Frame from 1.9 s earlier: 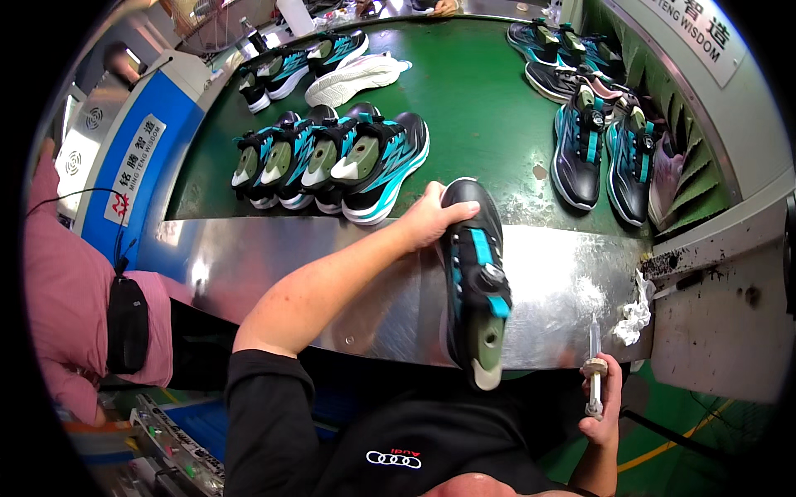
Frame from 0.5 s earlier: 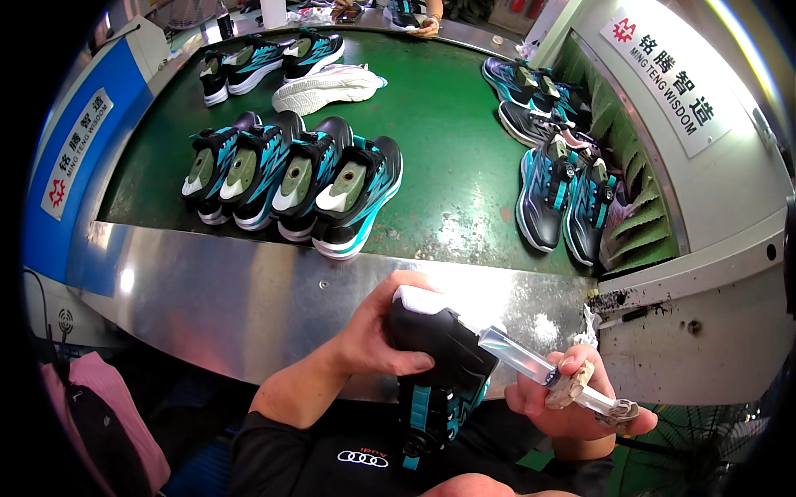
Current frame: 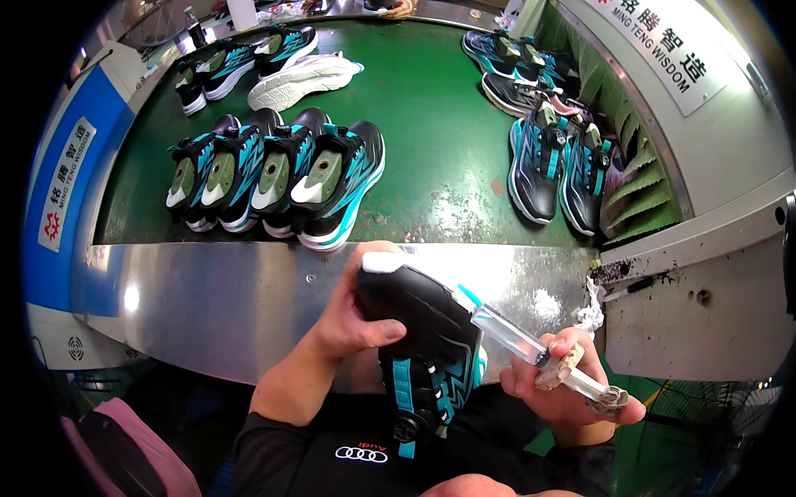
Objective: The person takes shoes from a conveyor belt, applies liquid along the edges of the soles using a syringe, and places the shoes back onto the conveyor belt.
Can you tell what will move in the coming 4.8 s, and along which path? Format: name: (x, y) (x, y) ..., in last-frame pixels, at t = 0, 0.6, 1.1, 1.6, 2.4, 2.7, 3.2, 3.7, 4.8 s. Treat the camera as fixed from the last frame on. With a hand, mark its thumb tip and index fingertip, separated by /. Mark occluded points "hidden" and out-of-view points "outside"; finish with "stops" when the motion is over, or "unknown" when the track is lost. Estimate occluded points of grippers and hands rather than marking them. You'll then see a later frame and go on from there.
clear plastic syringe: (544, 358) (526, 364) (514, 386) (511, 409) (508, 413) (508, 411) (497, 403) (481, 409) (541, 454)
black and teal sneaker: (423, 348) (409, 326) (396, 320) (390, 318) (380, 325) (357, 337) (320, 343) (316, 359) (413, 357)
left hand: (401, 335)/(397, 254) (366, 287)/(384, 233) (343, 259)/(375, 226) (334, 236)/(371, 222) (324, 230)/(355, 214) (301, 237)/(332, 226) (250, 302)/(268, 288) (249, 388)/(257, 359) (423, 440)/(451, 413)
right hand: (653, 415)/(556, 344) (614, 420)/(530, 349) (588, 446)/(512, 375) (581, 466)/(512, 403) (567, 466)/(510, 410) (562, 464)/(508, 407) (539, 463)/(495, 397) (511, 475)/(481, 403) outside/(537, 451)

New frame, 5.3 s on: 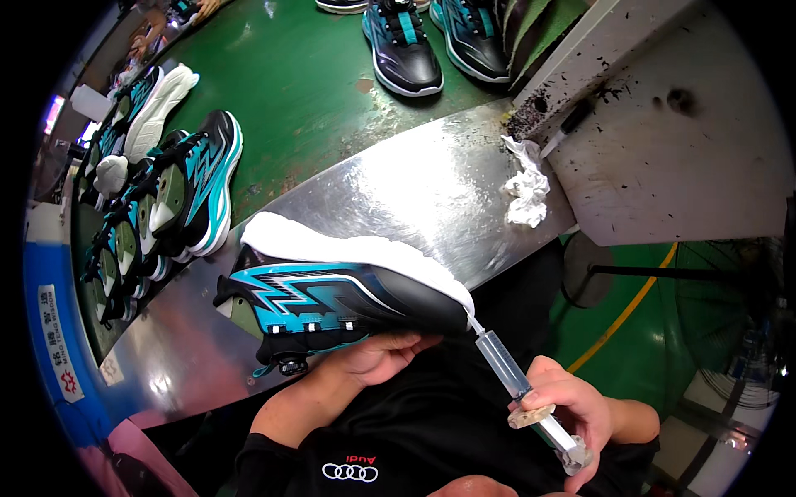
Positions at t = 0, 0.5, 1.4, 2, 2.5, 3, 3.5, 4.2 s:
clear plastic syringe: (526, 399) (503, 387) (472, 378) (471, 380) (508, 313) (461, 231) (458, 235) (450, 243)
black and teal sneaker: (342, 292) (346, 279) (344, 256) (344, 252) (317, 302) (326, 95) (350, 52) (350, 52)
black and teal sneaker: (199, 184) (199, 184) (199, 184) (199, 184) (199, 184) (199, 184) (205, 176) (250, 275)
left hand: (413, 338)/(421, 299) (417, 308)/(421, 280) (411, 306)/(430, 271) (411, 305)/(431, 272) (357, 391)/(381, 343) (321, 179)/(334, 164) (227, 246)/(184, 224) (295, 369)/(222, 311)
right hand: outside/(518, 402) (506, 487)/(500, 398) (452, 445)/(459, 395) (450, 437)/(458, 393) (462, 391)/(502, 323) (431, 296)/(461, 222) (431, 303)/(457, 227) (428, 313)/(449, 230)

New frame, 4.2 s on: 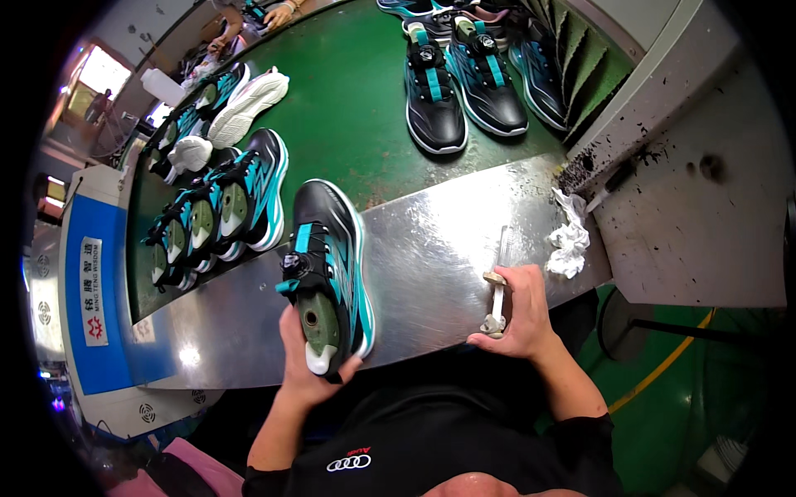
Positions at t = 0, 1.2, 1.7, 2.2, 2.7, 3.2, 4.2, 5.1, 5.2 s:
clear plastic syringe: (499, 281) (380, 353) (315, 347) (342, 342) (383, 322) (405, 334) (440, 382) (436, 367) (432, 365)
black and teal sneaker: (327, 276) (297, 325) (291, 338) (291, 334) (279, 311) (293, 300) (313, 302) (304, 332) (303, 329)
left hand: (343, 361)/(293, 299) (280, 319)/(273, 252) (298, 340)/(272, 268) (289, 330)/(271, 262) (251, 298)/(267, 237) (242, 274)/(274, 230) (236, 252)/(270, 228) (221, 302)/(244, 291) (222, 312)/(244, 303)
right hand: (469, 337)/(500, 270) (573, 456)/(352, 340) (432, 473)/(295, 329) (507, 466)/(316, 327) (521, 407)/(374, 309) (513, 412)/(397, 324) (519, 453)/(434, 379) (500, 438)/(431, 363) (485, 439)/(425, 362)

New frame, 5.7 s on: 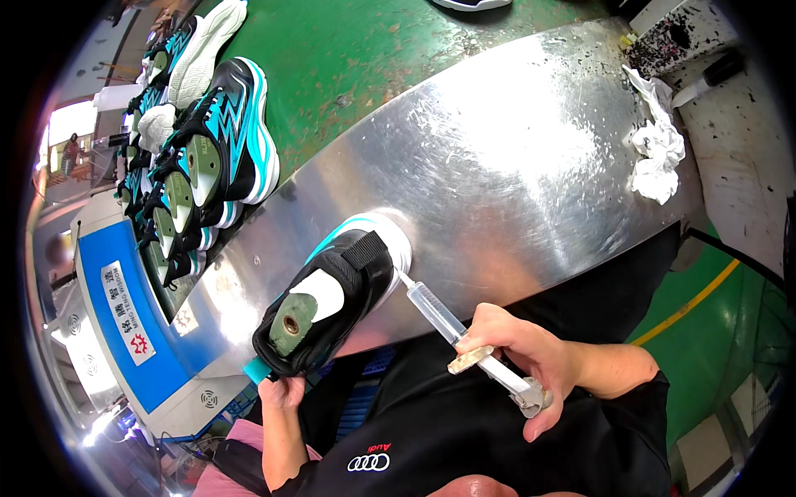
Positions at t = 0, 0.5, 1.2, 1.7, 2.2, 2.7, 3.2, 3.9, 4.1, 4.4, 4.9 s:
clear plastic syringe: (468, 345) (464, 367) (500, 457) (579, 477) (575, 449) (552, 422) (548, 407) (537, 432) (578, 326) (567, 215) (551, 223)
black and teal sneaker: (331, 296) (344, 306) (342, 319) (396, 293) (407, 280) (395, 257) (389, 247) (346, 265) (320, 308) (330, 293) outside
left hand: (269, 358)/(276, 328) (336, 400)/(340, 343) (387, 408)/(417, 353) (472, 360)/(502, 301) (495, 320)/(502, 272) (483, 323)/(518, 273) (475, 327)/(517, 271) (468, 329)/(498, 282) (372, 388)/(399, 337) (341, 388)/(354, 299) (279, 210)/(261, 198)
right hand: (519, 440)/(458, 341) (504, 467)/(452, 366) outside/(488, 456) outside/(566, 494) outside/(561, 473) (512, 472)/(528, 445) (510, 450)/(523, 433) (508, 482)/(536, 481) (511, 378)/(557, 330) (515, 298)/(559, 210) (507, 291)/(550, 206)

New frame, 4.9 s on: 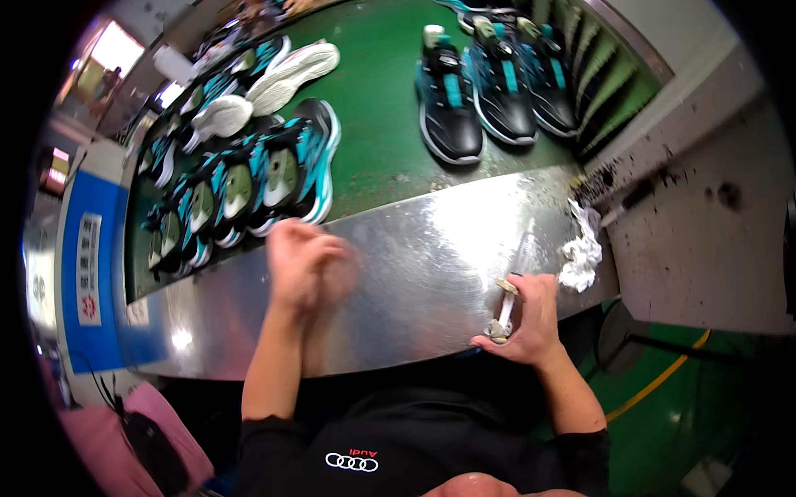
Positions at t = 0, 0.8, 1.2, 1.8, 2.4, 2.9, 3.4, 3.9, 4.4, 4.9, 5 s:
clear plastic syringe: (511, 288) (502, 288) (522, 307) (481, 332) (354, 365) (363, 363) (415, 357) (424, 361) (442, 399) (450, 411) (452, 413)
black and teal sneaker: (296, 168) (304, 275) (340, 279) (286, 328) (291, 356) (282, 350) (278, 325) (284, 309) (300, 307) (316, 311) (317, 311)
left hand: (325, 239)/(312, 225) (307, 349)/(260, 290) (297, 213)/(304, 219) (282, 292)/(291, 229) (312, 351)/(285, 271) (296, 342)/(281, 262) (271, 308)/(282, 240) (255, 275)/(284, 224) (249, 256)/(290, 224) (250, 246)/(286, 227) (249, 244)/(284, 226)
right hand: (475, 334)/(513, 276) (469, 349)/(504, 279) (505, 369)/(528, 284) (603, 436)/(475, 305) (549, 496)/(324, 359) outside/(344, 355) (556, 450)/(404, 343) (530, 445)/(419, 351) (529, 477)/(436, 394) (529, 481)/(445, 409) (530, 481)/(448, 410)

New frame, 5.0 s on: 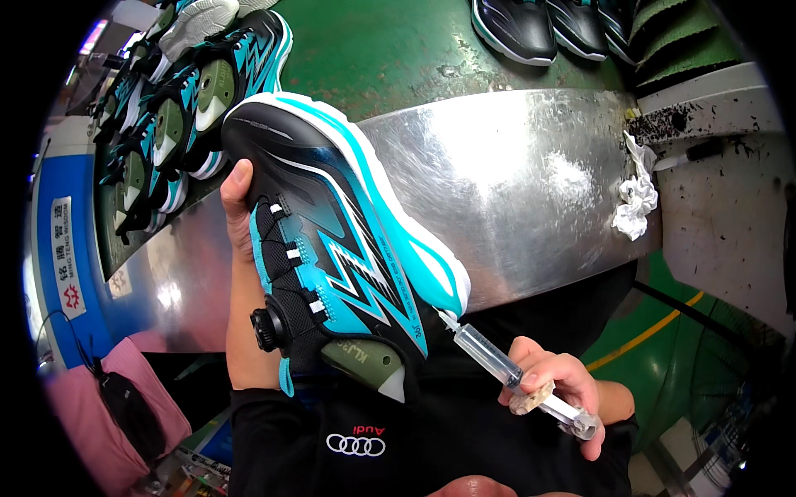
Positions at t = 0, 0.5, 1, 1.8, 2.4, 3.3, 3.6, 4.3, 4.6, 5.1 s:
clear plastic syringe: (519, 380) (516, 382) (512, 368) (473, 363) (478, 376) (595, 450) (586, 438) (551, 404) (548, 399) (549, 395)
black and teal sneaker: (338, 248) (338, 252) (321, 272) (314, 299) (346, 264) (417, 260) (432, 252) (439, 233) (444, 227) (449, 222)
left hand: (235, 160)/(283, 132) (233, 161)/(276, 137) (213, 196)/(247, 175) (244, 361)/(258, 329) (336, 395)/(349, 326) (471, 345)/(499, 317) (494, 326)/(518, 299) (515, 305)/(550, 270) (516, 306)/(553, 271) (524, 303)/(554, 272)
right hand: (600, 459)/(518, 379) (584, 461)/(517, 385) (564, 450)/(514, 370) (503, 450)/(473, 365) (510, 473)/(475, 378) outside/(592, 463) outside/(583, 456) (506, 458)/(534, 427) (503, 448)/(529, 421) (504, 440)/(532, 415)

